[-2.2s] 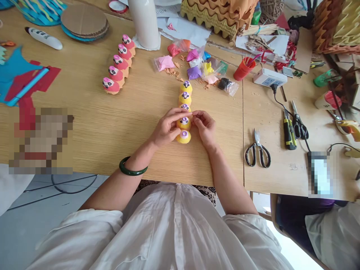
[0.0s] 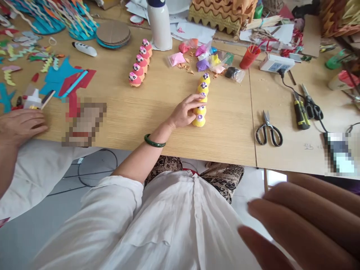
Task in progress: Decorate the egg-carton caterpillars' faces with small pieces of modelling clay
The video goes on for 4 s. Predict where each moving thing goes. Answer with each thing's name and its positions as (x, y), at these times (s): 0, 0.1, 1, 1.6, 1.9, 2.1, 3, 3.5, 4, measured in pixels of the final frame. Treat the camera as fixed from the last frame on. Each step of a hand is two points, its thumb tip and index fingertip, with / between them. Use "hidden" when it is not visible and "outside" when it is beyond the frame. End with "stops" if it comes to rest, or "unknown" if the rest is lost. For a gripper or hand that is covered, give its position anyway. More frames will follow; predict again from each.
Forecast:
small clear bag of black clay: (233, 73) (233, 73) (233, 73) (233, 73) (233, 73) (233, 73) (247, 68) (219, 136) (215, 136)
left hand: (197, 114)/(206, 106) (195, 112)/(204, 104) (208, 131)/(212, 128) (195, 132)/(197, 133) (188, 129)/(186, 132) (190, 129)/(187, 133) (184, 126)/(188, 124) (215, 143)/(214, 144) (211, 143)/(207, 144)

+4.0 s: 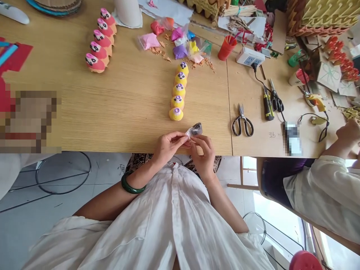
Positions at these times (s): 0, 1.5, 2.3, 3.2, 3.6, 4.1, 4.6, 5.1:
small clear bag of black clay: (195, 130) (200, 128) (197, 127) (188, 137) (188, 138) (185, 141) (181, 142) (179, 147)
left hand: (192, 138)/(188, 139) (201, 141)/(187, 147) (195, 138)/(201, 134) (182, 138)/(183, 143) (181, 138)/(179, 143) (184, 145)/(195, 121) (184, 146)/(190, 132) (182, 151)/(191, 126)
right hand: (192, 143)/(188, 140) (205, 137)/(204, 138) (199, 138)/(198, 137) (190, 139)/(190, 143) (190, 140)/(189, 143) (192, 138)/(192, 141) (191, 146)/(183, 142) (180, 146)/(177, 143)

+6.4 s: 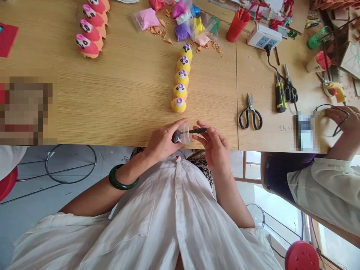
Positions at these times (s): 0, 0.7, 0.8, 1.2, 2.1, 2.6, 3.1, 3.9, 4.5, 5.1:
small clear bag of black clay: (181, 136) (180, 134) (179, 133) (179, 132) (181, 133) (180, 141) (207, 96) (216, 44) stops
small piece of black clay: (199, 130) (207, 135) (206, 136) hidden hidden hidden hidden hidden (198, 120) (189, 129)
left hand: (181, 140)/(187, 119) (182, 141)/(184, 112) (180, 139)/(183, 111) (178, 136)/(183, 112) (188, 139)/(190, 122) (186, 130)/(182, 140) (168, 124)/(172, 130) (170, 123)/(172, 131) (189, 124)/(193, 113) (186, 126)/(188, 129)
right hand: (210, 125)/(201, 128) (213, 124)/(211, 131) (208, 129)/(208, 128) (193, 137)/(187, 133) (190, 132)/(191, 138) (186, 137)/(190, 146) (217, 99)/(215, 107) (215, 77)/(218, 68) (201, 117)/(198, 120) (191, 127)/(187, 121)

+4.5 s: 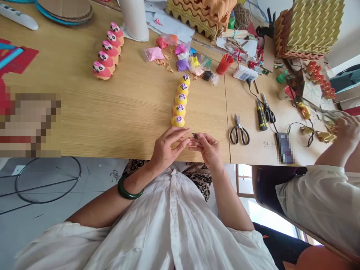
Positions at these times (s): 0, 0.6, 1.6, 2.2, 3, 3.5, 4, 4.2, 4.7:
small piece of black clay: (195, 136) (187, 144) (186, 146) stops
left hand: (188, 139)/(191, 130) (184, 141)/(186, 143) (185, 144)/(188, 140) (185, 146)/(187, 138) (181, 143)/(182, 143) (182, 142)/(183, 142) (181, 142)/(185, 141) (183, 143)/(185, 143) (178, 138)/(182, 137)
right hand: (198, 133)/(195, 136) (190, 142)/(185, 136) (187, 143)/(183, 151) (187, 142)/(182, 149) (184, 143)/(180, 150) (183, 143)/(180, 150) (184, 142)/(180, 149) stops

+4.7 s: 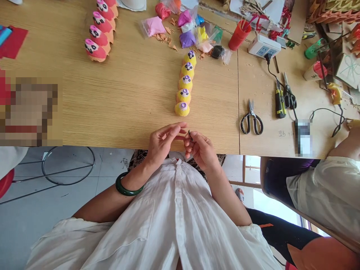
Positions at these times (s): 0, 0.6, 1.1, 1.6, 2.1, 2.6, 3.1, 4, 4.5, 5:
small piece of black clay: (190, 134) (191, 134) (187, 134) (186, 135) (192, 133) (199, 131) hidden hidden hidden hidden
left hand: (183, 127)/(187, 126) (184, 134)/(186, 133) (186, 131)/(187, 132) (186, 132)/(186, 132) (187, 130)/(186, 133) (177, 123)/(177, 125) (176, 115)/(176, 119) (186, 52)/(184, 65) (193, 63)/(193, 75) (196, 65)/(194, 83)
right hand: (190, 130)/(187, 138) (192, 130)/(187, 135) (188, 131)/(186, 138) (187, 132)/(185, 140) (186, 133)/(185, 140) (199, 127)/(198, 128) (208, 109)/(207, 125) unknown

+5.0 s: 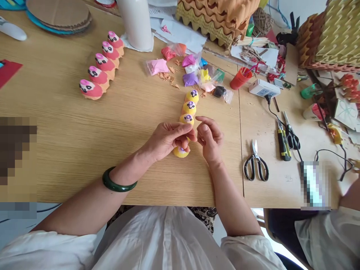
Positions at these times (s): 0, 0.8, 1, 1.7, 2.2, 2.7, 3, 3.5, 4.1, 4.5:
small piece of black clay: hidden (194, 131) (194, 130) (193, 129) (192, 130) (211, 136) (208, 135) (209, 131) (210, 126) hidden
right hand: (200, 124)/(193, 120) (196, 127)/(196, 132) (198, 125)/(194, 126) (196, 126)/(195, 131) (193, 128)/(193, 131) (208, 120)/(205, 126) (205, 115)/(205, 129) (206, 130)/(212, 118) (210, 117)/(208, 115) (204, 125)/(207, 116)

